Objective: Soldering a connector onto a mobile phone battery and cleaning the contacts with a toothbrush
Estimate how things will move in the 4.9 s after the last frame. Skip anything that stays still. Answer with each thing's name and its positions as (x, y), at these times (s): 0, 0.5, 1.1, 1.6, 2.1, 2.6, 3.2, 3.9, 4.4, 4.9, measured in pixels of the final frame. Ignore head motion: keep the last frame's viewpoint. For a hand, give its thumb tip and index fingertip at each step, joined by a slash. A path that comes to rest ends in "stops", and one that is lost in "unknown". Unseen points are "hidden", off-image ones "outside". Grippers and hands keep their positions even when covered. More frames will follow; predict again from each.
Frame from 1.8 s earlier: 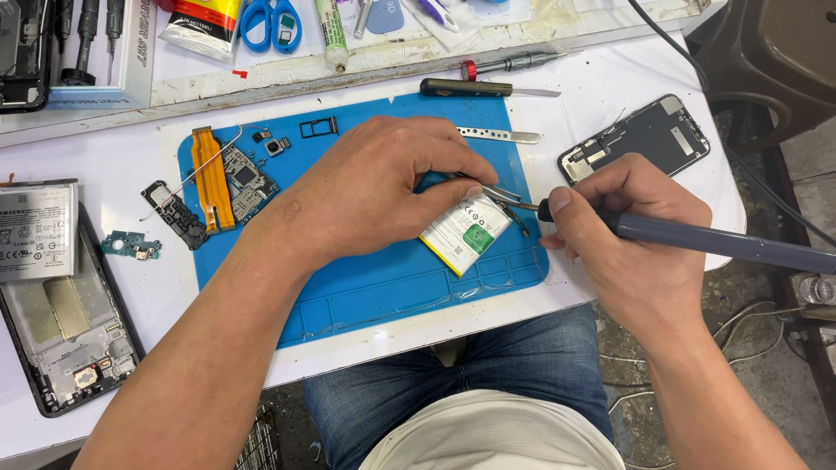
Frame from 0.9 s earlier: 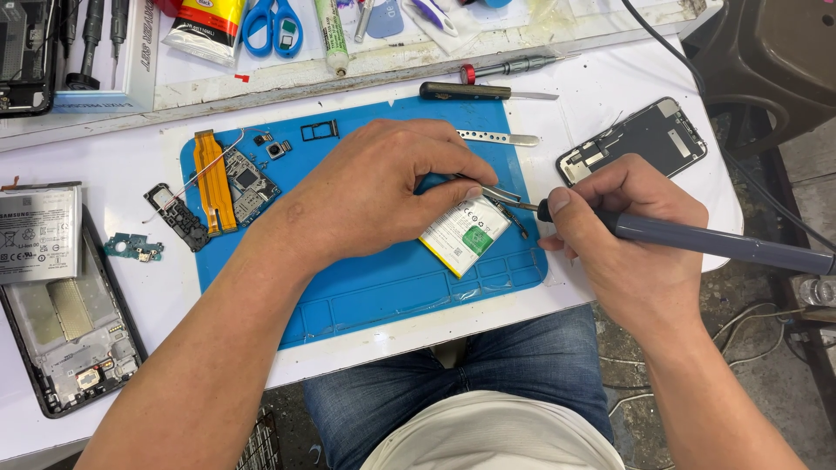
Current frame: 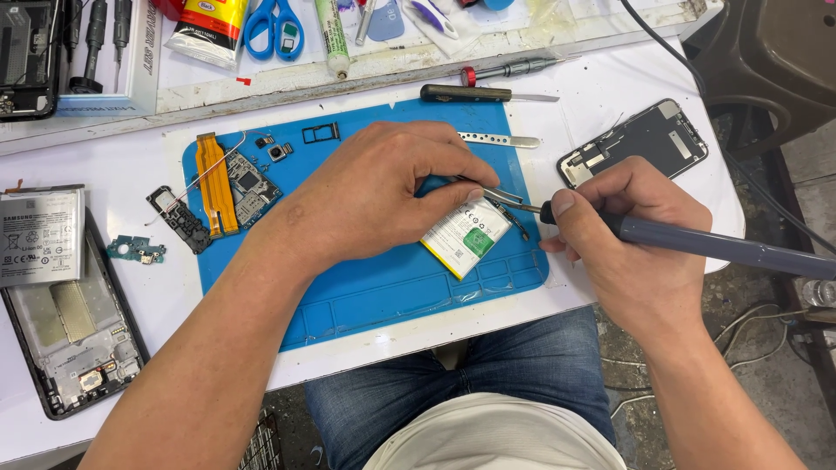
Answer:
gray soldering iron: (688, 239) (685, 239) (685, 240) (687, 240) (699, 239) (691, 272) (642, 285) (688, 263) (681, 248) (671, 240)
curved metal tweezers: (461, 180) (461, 181) (459, 181) (460, 180) (462, 176) (452, 140) (449, 142) (448, 149) (465, 177) (470, 176)
left hand: (480, 193)/(503, 185) (479, 193)/(499, 186) (480, 194)/(498, 185) (481, 192)/(499, 186) (479, 187)/(501, 180) (464, 144)/(482, 137) (463, 147)/(476, 143) (464, 156)/(479, 149) (474, 189)/(497, 175) (481, 187)/(501, 173)
right hand: (558, 192)/(577, 216) (555, 193)/(574, 215) (554, 193)/(571, 215) (557, 192)/(575, 214) (573, 187)/(586, 212) (605, 218)/(614, 222) (571, 245)/(591, 233) (585, 207)/(594, 220) (567, 195)/(581, 218) (571, 188)/(588, 210)

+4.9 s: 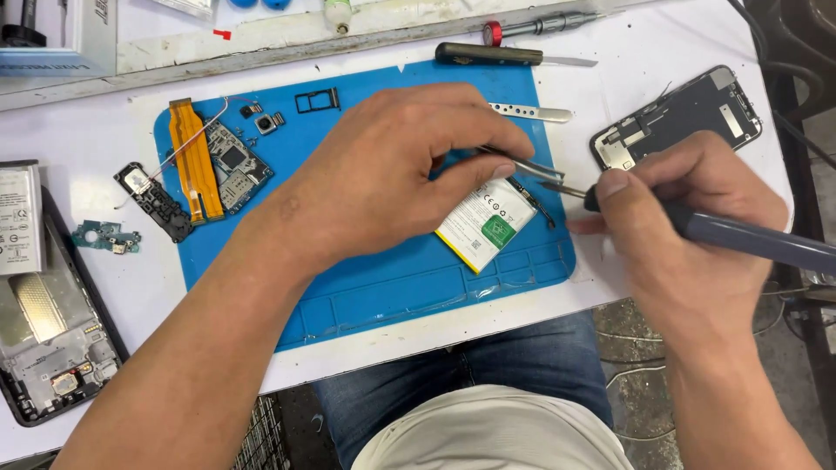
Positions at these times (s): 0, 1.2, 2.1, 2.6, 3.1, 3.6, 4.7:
gray soldering iron: (731, 235) outside outside outside (746, 246) (720, 240) (720, 243)
curved metal tweezers: (495, 154) (489, 134) (488, 136) (487, 134) (492, 158) (490, 165) (489, 165)
left hand: (509, 168)/(532, 151) (507, 149)/(520, 133) (509, 150)/(520, 135) (503, 152)/(525, 127) (505, 174)/(535, 162) (503, 174)/(527, 173) (506, 175)/(527, 172)
right hand: (611, 169)/(629, 195) (729, 163)/(743, 208) (725, 157)/(740, 205) (740, 154)/(758, 196) (617, 173)/(625, 213) (598, 171)/(618, 210) (595, 174)/(613, 213)

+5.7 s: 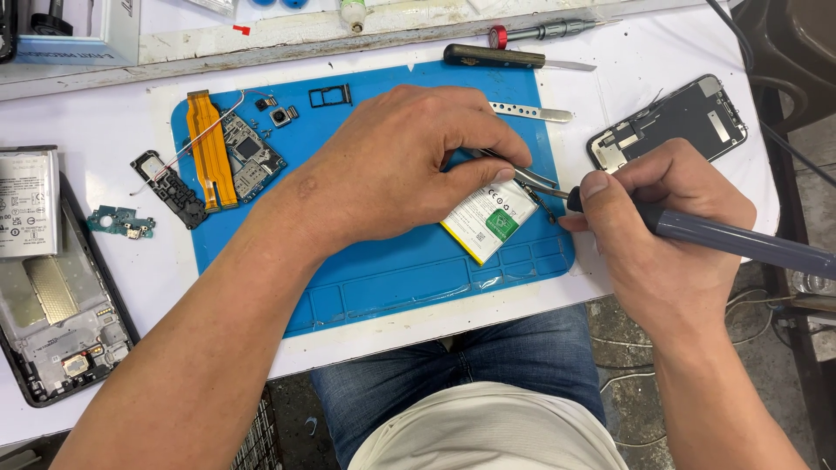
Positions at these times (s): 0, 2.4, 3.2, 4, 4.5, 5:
gray soldering iron: (713, 234) hidden hidden (717, 217) (640, 281) (633, 280)
curved metal tweezers: (492, 158) hidden hidden (431, 57) (435, 69) (432, 70)
white phone battery with green sticker: (489, 218) (519, 202) (466, 227) stops
left hand: (507, 169)/(529, 169) (535, 237)/(462, 162) (511, 207)/(458, 99) (463, 74)/(441, 22) (467, 86)/(447, 31) (461, 93)/(442, 42)
right hand: (592, 170)/(610, 204) (729, 213)/(722, 205) (712, 155)/(735, 130) (630, 163)/(642, 207) (585, 242)/(593, 223) (600, 260)/(580, 231)

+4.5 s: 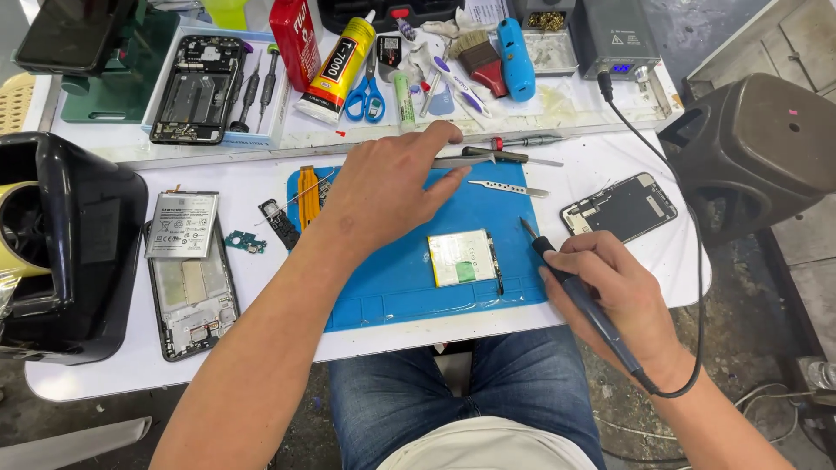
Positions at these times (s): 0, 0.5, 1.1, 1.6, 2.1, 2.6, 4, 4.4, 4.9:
gray soldering iron: (587, 304) (586, 308) (759, 60) (636, 14) (604, 4) outside hidden hidden hidden
curved metal tweezers: (447, 161) (445, 162) (442, 161) (442, 165) (454, 158) (444, 163) (494, 190) (654, 299) (613, 265)
white phone battery with green sticker: (461, 257) (461, 257) (461, 257) (461, 257) (461, 257) (461, 257) (461, 257) (461, 257) (479, 271)
left hand: (465, 171)/(455, 141) (462, 175)/(452, 147) (459, 171)/(450, 131) (464, 172)/(453, 137) (463, 174)/(454, 139) (463, 175)/(453, 136) (492, 206)/(496, 216) (532, 296)/(508, 241) (491, 277)/(473, 274)
right hand: (548, 277)/(551, 262) (563, 295)/(545, 270) (691, 37)/(690, 43) (591, 3)/(580, 29) (583, 64)/(553, 51) outside (625, 300)/(611, 293) (640, 295)/(593, 304) (594, 268)/(566, 275)

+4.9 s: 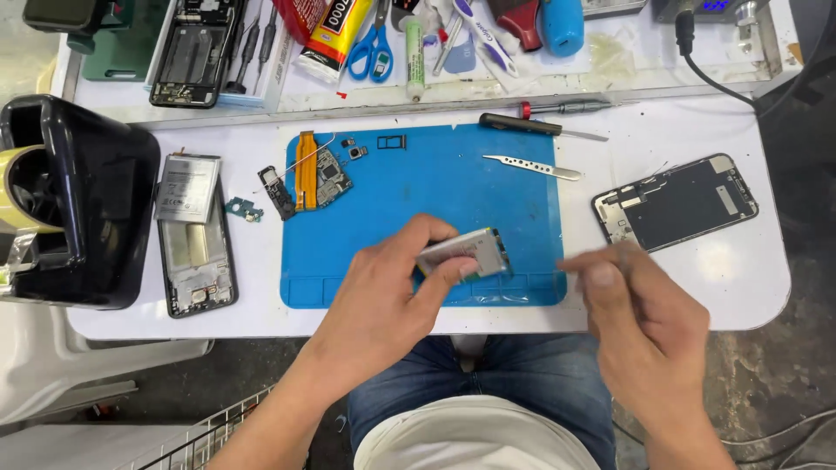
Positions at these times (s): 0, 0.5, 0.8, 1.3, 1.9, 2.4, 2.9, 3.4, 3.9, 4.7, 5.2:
curved metal tweezers: (623, 265) (519, 247) (510, 247) (510, 246) (509, 244) (511, 237) (515, 243) (541, 263) (497, 247) stops
white phone battery with green sticker: (464, 255) (434, 276) (431, 276) (433, 278) (433, 277) (436, 275) (435, 275) (421, 257) (416, 242) stops
left hand: (471, 264)/(458, 256) (439, 282)/(430, 248) (432, 285)/(423, 247) (433, 285)/(422, 246) (433, 284)/(425, 245) (436, 295)/(427, 244) (428, 284)/(427, 245) (441, 286)/(432, 225) (436, 270)/(415, 190) stops
right hand: (595, 268)/(566, 269) (469, 253)/(469, 233) (460, 254)/(461, 235) (463, 252)/(461, 235) (463, 253)/(461, 236) (461, 246)/(471, 230) (466, 251)/(473, 225) (542, 260)/(531, 238) (504, 252)/(491, 240) (507, 244)/(491, 239) (507, 246)/(493, 239)

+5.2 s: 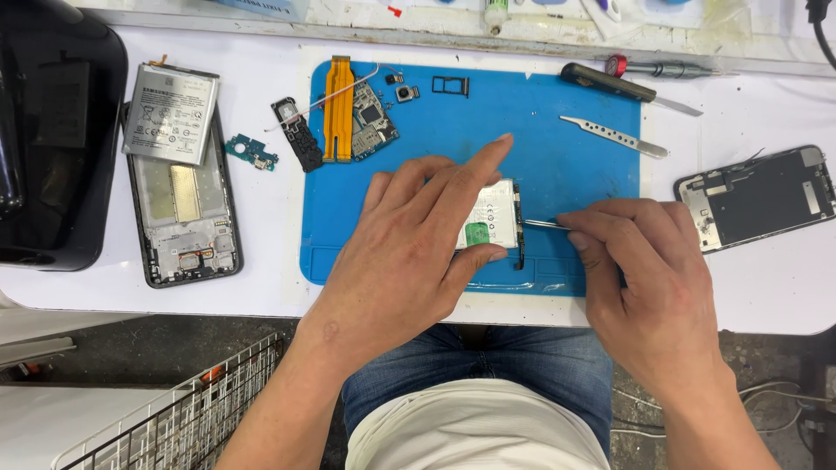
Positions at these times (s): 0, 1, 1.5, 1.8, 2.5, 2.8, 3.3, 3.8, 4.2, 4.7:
curved metal tweezers: (573, 228) (692, 123) stops
white and purple toothbrush: outside outside outside outside outside (799, 268) (732, 177) outside outside outside
left hand: (506, 250)/(503, 150) (469, 261)/(489, 223) (490, 272)/(482, 261) (482, 268)/(481, 252) (490, 268)/(491, 209) (492, 276)/(504, 201) outside outside outside outside
right hand: (587, 230)/(569, 220) (637, 306)/(611, 350) (749, 66)/(778, 122) outside outside (832, 309)/(827, 267) (784, 240)/(769, 179) outside outside outside

